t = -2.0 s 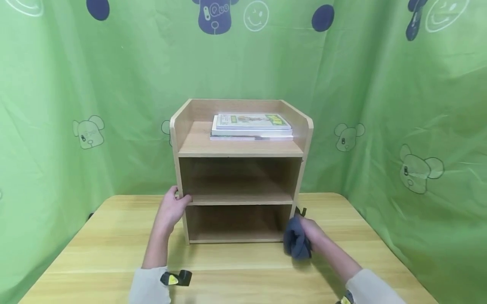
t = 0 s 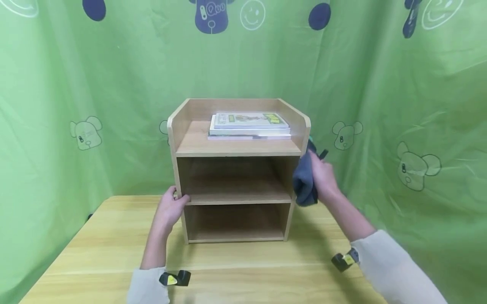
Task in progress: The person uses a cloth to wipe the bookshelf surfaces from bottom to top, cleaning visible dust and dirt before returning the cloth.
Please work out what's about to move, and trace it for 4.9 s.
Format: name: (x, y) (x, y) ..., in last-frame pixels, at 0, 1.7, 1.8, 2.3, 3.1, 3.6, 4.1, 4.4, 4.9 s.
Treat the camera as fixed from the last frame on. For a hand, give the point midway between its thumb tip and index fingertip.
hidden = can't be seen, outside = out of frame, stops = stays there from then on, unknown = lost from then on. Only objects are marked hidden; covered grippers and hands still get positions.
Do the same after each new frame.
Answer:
gray and green cleaning cloth: (305, 177) (299, 244) (300, 247) (298, 268) (222, 258) (222, 262) (227, 262) stops
right hand: (317, 156) (302, 228) (304, 231) (297, 246) (224, 256) (227, 243) (275, 181) (306, 176) (298, 184)

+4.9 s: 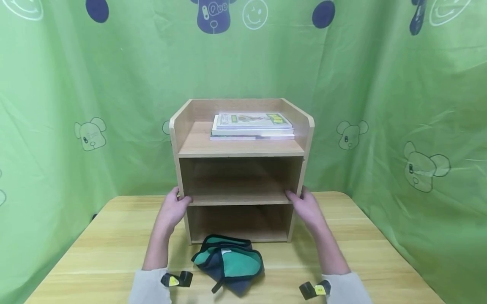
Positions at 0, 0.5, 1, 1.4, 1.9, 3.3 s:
left hand: (201, 190) (201, 190) (208, 186) (253, 222) (257, 253) (247, 260)

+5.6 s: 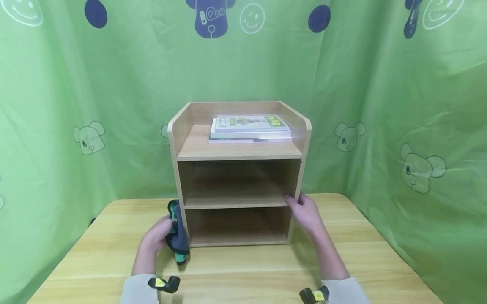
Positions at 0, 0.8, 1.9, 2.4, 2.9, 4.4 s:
gray and green cleaning cloth: (177, 232) (160, 151) (169, 187) (178, 230) (177, 227) (171, 191)
left hand: (193, 218) (175, 138) (185, 178) (192, 219) (191, 212) (194, 193)

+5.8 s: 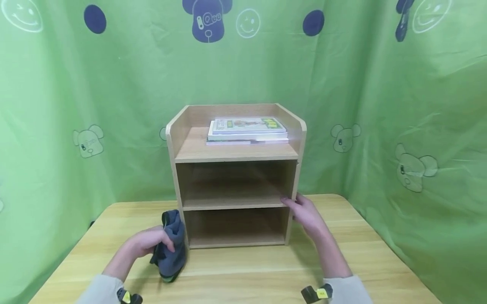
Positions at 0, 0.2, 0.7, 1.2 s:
gray and green cleaning cloth: (170, 246) (162, 233) (121, 217) (103, 242)
left hand: (188, 244) (178, 236) (131, 218) (129, 238)

